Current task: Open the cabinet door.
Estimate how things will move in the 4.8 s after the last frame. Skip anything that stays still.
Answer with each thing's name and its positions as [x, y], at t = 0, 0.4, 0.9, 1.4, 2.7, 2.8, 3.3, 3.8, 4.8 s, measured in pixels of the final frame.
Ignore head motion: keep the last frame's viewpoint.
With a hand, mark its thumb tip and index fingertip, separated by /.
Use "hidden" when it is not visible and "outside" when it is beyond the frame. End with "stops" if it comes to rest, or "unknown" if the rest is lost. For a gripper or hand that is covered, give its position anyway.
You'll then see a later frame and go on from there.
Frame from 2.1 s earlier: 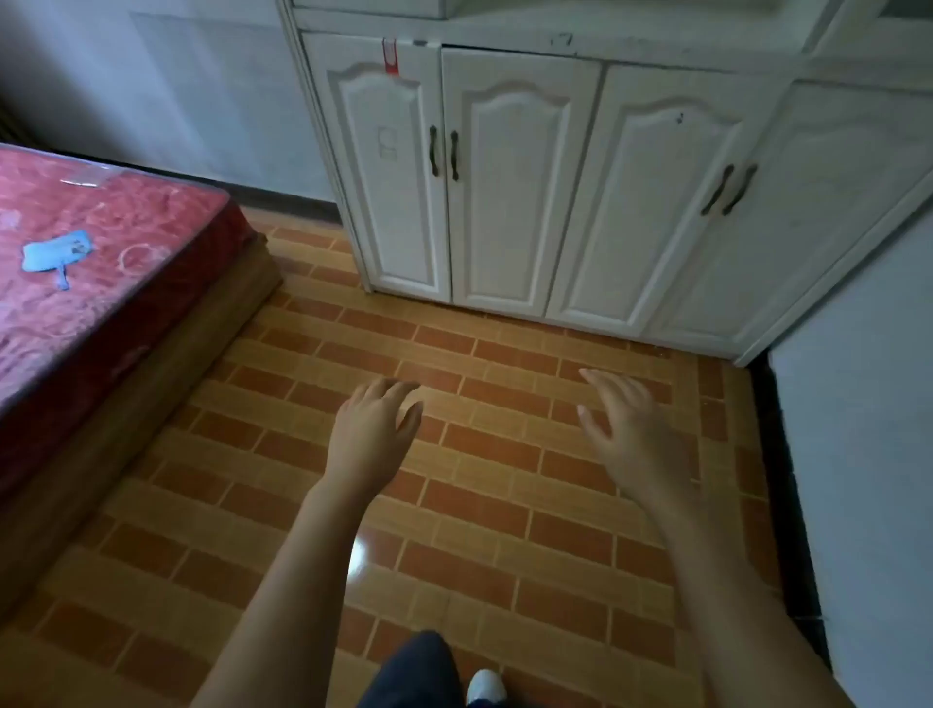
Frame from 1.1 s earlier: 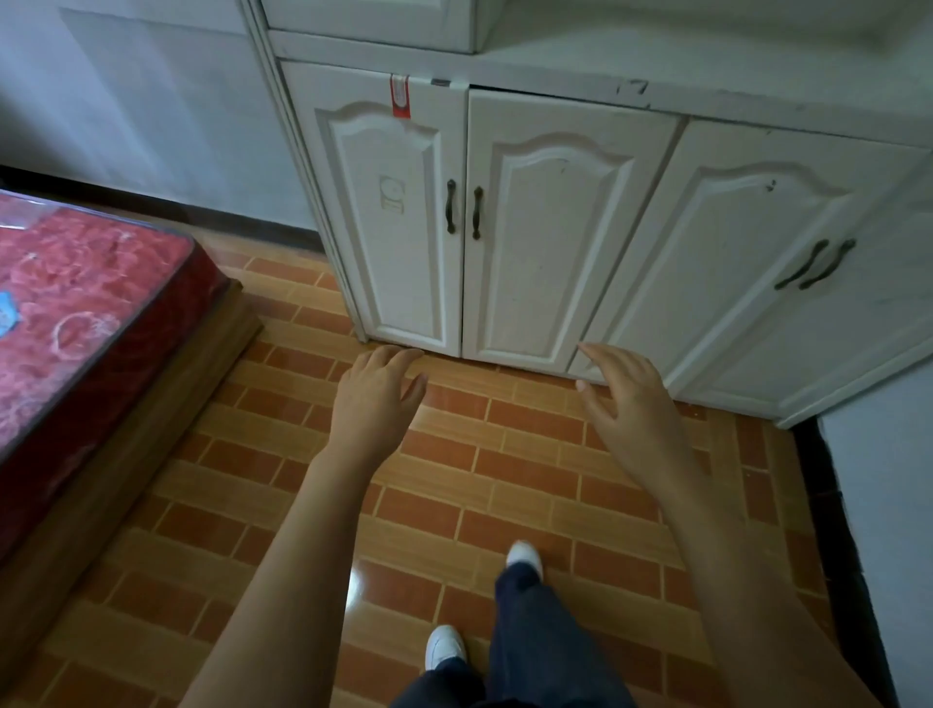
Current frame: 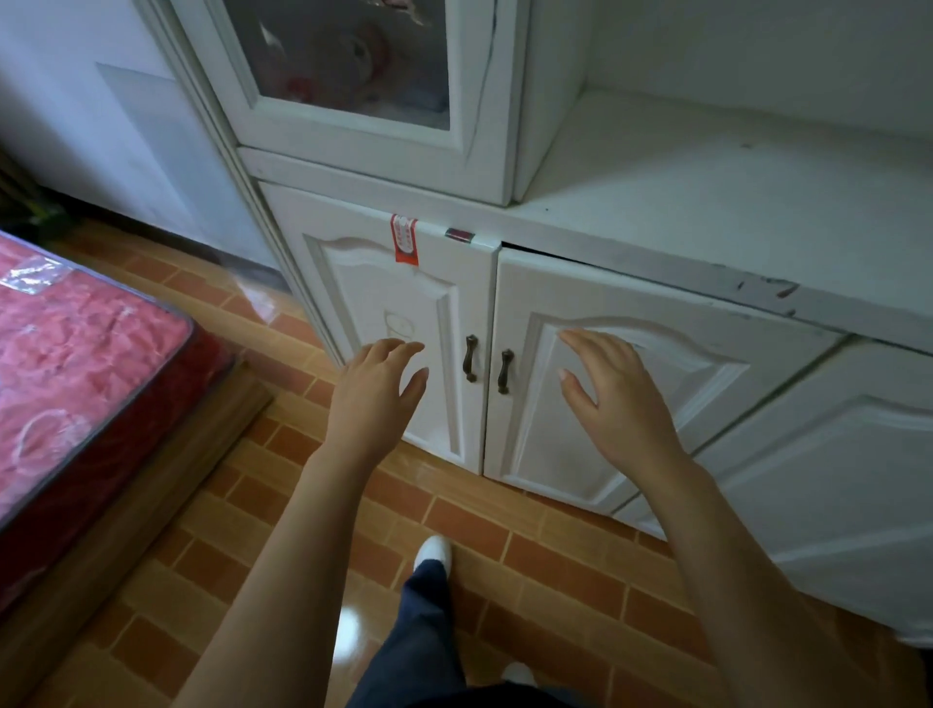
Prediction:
white glass-paneled cabinet door: [353, 70] [353, 70] [353, 70] [353, 70] outside outside outside outside outside
left hand: [423, 366]/[418, 342] [411, 263]/[412, 240] [426, 189]/[417, 152] [476, 163]/[438, 109] [519, 156]/[460, 51] [518, 156]/[457, 52] [491, 197]/[404, 91] [476, 209]/[372, 106] [238, 314]/[116, 221]
right hand: [563, 368]/[562, 326] [530, 266]/[536, 230] [553, 190]/[558, 152] [578, 157]/[569, 119] [544, 224]/[540, 187] [545, 224]/[542, 180] [546, 226]/[547, 176] [524, 164]/[503, 133] [250, 204]/[114, 75]

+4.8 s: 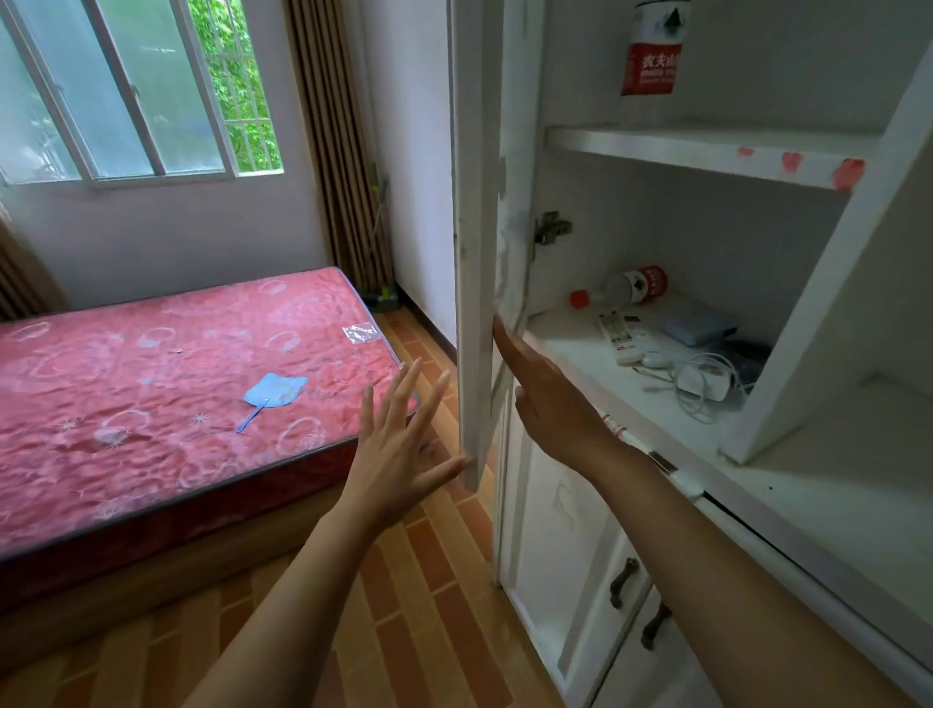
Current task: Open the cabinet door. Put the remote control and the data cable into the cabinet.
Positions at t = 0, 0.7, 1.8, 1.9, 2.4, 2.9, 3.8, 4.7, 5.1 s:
white glass-paneled cabinet door: [488, 175] [456, 160] [418, 158] [486, 206] stops
white charger with coiled data cable: [703, 382] [703, 382] [703, 382] [703, 382] [703, 382] [703, 382] [710, 380] [717, 365] [708, 369]
left hand: [471, 451]/[445, 368] [392, 402]/[361, 339] [389, 351]/[374, 307] [438, 352]/[427, 306] [590, 359]/[590, 328] [595, 359]/[601, 334] [607, 330]/[612, 313] [650, 342]/[631, 313] [646, 351]/[631, 308]
right hand: [518, 382]/[492, 306] [433, 363]/[404, 291] [515, 366]/[510, 327] [545, 369]/[541, 329] [671, 374]/[670, 339] [678, 381]/[689, 359] [677, 379]/[716, 349] [682, 373]/[722, 344] [676, 374]/[712, 344]

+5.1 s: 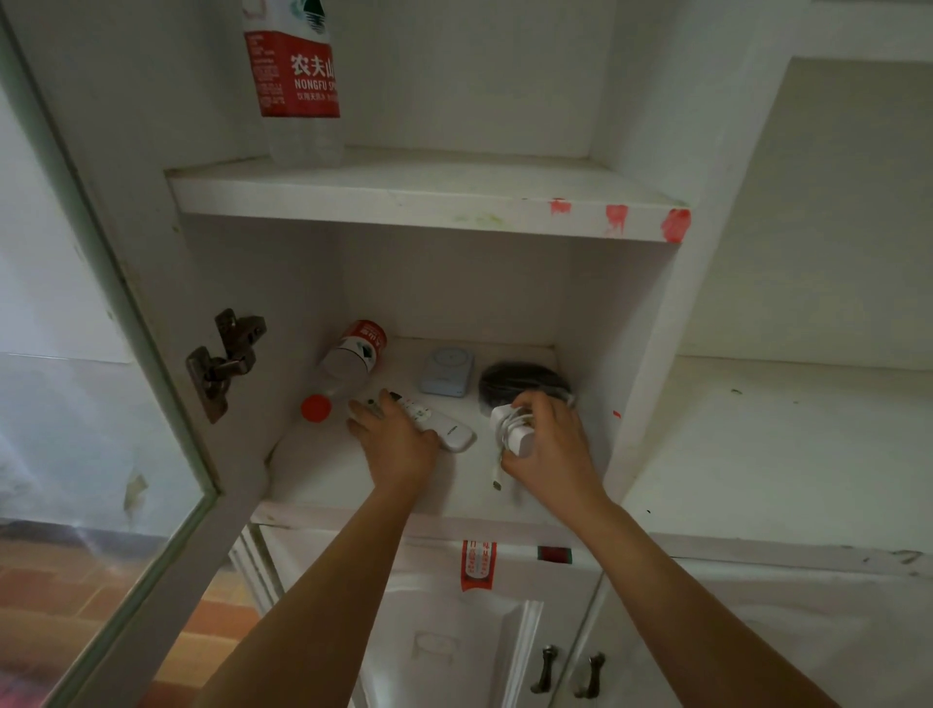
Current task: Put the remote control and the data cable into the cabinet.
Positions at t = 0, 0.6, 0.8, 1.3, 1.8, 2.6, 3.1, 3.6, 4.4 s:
white remote with colored buttons: [394, 420] [371, 426] [388, 437] [494, 549] [836, 670] outside outside outside outside
white charger with coiled data cable: [516, 429] [511, 445] [512, 467] [626, 571] outside outside outside outside outside
left hand: [432, 435]/[380, 391] [411, 454]/[379, 397] [423, 469]/[387, 407] [519, 571]/[474, 480] [818, 701]/[775, 582] outside outside outside outside
right hand: [501, 456]/[513, 405] [495, 470]/[508, 412] [499, 492]/[510, 431] [598, 589]/[605, 515] outside outside outside outside outside

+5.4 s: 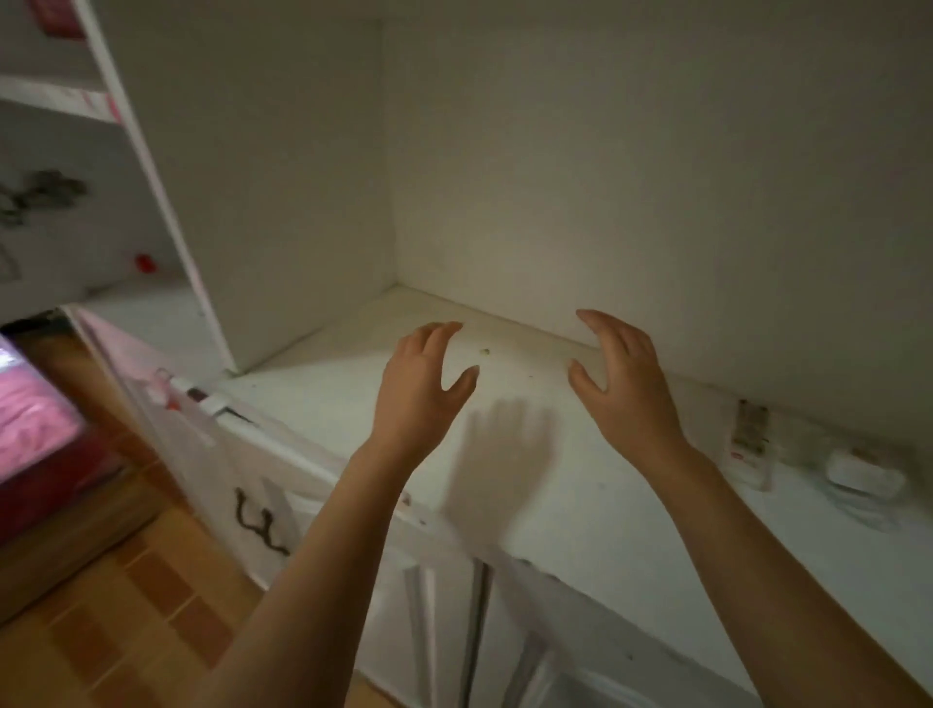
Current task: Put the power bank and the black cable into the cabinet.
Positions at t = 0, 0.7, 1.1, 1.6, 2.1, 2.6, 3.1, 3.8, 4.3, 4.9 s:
light blue power bank: [267, 267] [267, 267] [267, 267] [267, 267] [267, 267] [267, 267] [279, 264] [240, 245] [215, 249] [185, 259]
black cable in a clear bag: [277, 287] [277, 287] [277, 287] [277, 287] [277, 287] [277, 287] [284, 283] [291, 287] [256, 299] [230, 313]
left hand: [476, 363]/[459, 316] [30, 418]/[15, 367] [19, 383]/[12, 341] [92, 306]/[86, 277] [176, 278]/[184, 255] [271, 281]/[271, 252] [281, 283]/[279, 254] [244, 264]/[239, 231] [223, 271]/[215, 233] [194, 288]/[183, 242]
right hand: [572, 361]/[577, 308] [145, 360]/[148, 320] [102, 335]/[108, 305] [118, 285]/[128, 262] [197, 286]/[217, 268] [246, 297]/[272, 276] [252, 308]/[283, 285] [260, 297]/[288, 279] [224, 312]/[254, 292] [193, 325]/[230, 302]

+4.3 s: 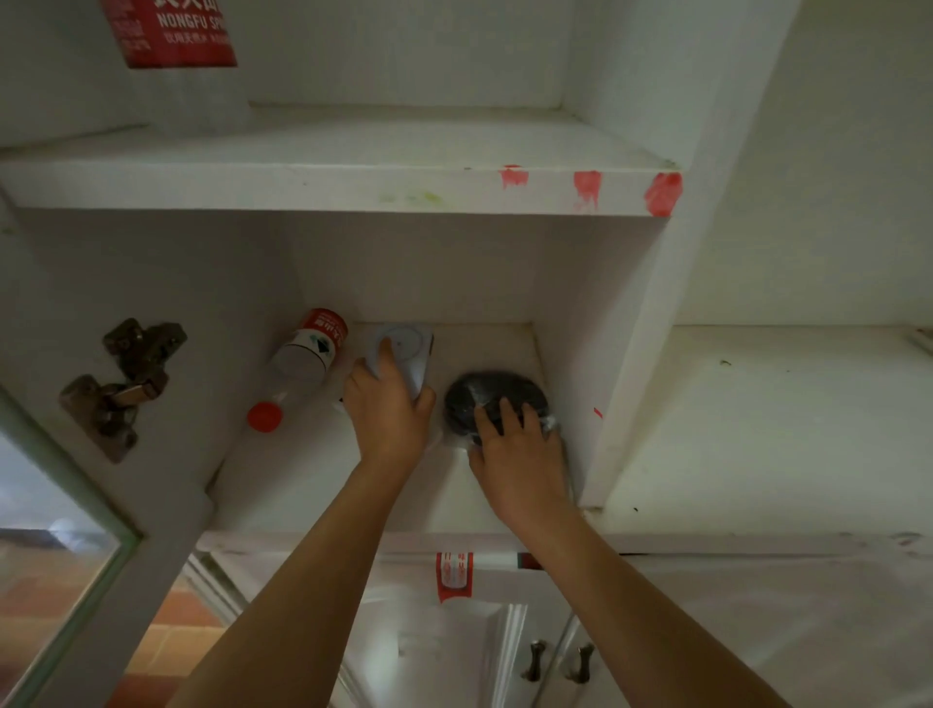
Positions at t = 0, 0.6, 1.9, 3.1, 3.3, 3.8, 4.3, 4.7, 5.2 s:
light blue power bank: [399, 361] [393, 392] [360, 539] outside outside outside outside [868, 338] [849, 335]
black cable in a clear bag: [496, 406] [495, 439] [513, 515] outside outside outside outside outside [902, 351]
left hand: [425, 388]/[382, 339] [423, 427]/[373, 369] [397, 586]/[330, 519] outside/[824, 663] outside outside outside/[917, 345] [883, 366]/[837, 309] [865, 359]/[818, 308]
right hand: [472, 442]/[481, 399] [461, 478]/[479, 425] [530, 606]/[502, 530] outside outside outside outside outside [927, 370]/[903, 334]

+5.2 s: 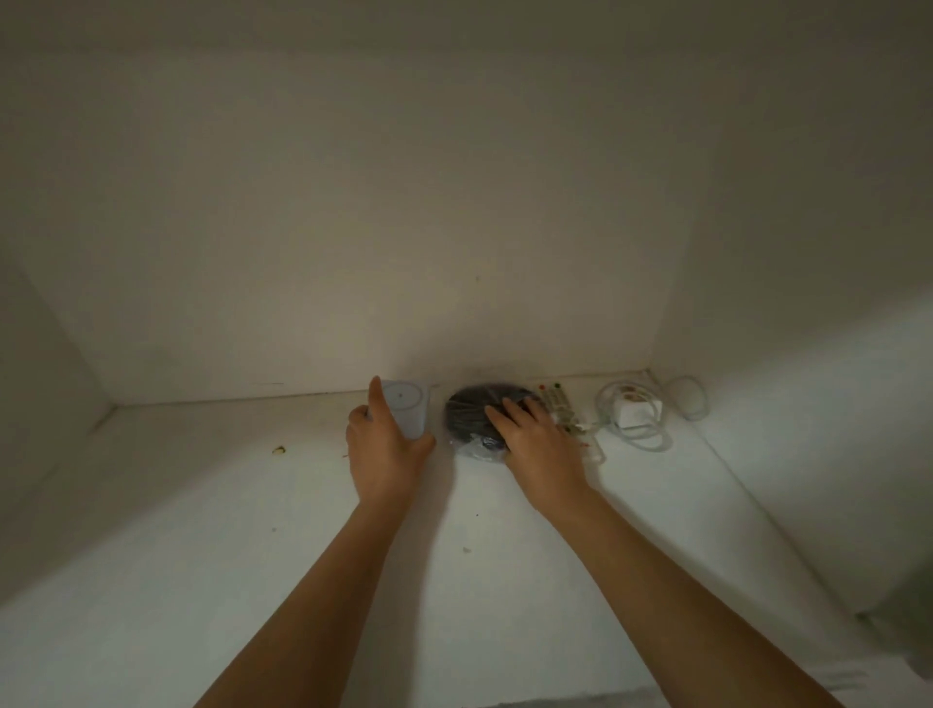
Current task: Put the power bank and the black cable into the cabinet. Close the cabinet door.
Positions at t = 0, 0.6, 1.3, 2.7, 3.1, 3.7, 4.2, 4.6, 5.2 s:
left hand: [428, 436]/[372, 377] [438, 434]/[379, 392] [446, 434]/[381, 397] unknown
right hand: [511, 441]/[491, 398] [490, 443]/[485, 402] [489, 438]/[483, 400] unknown

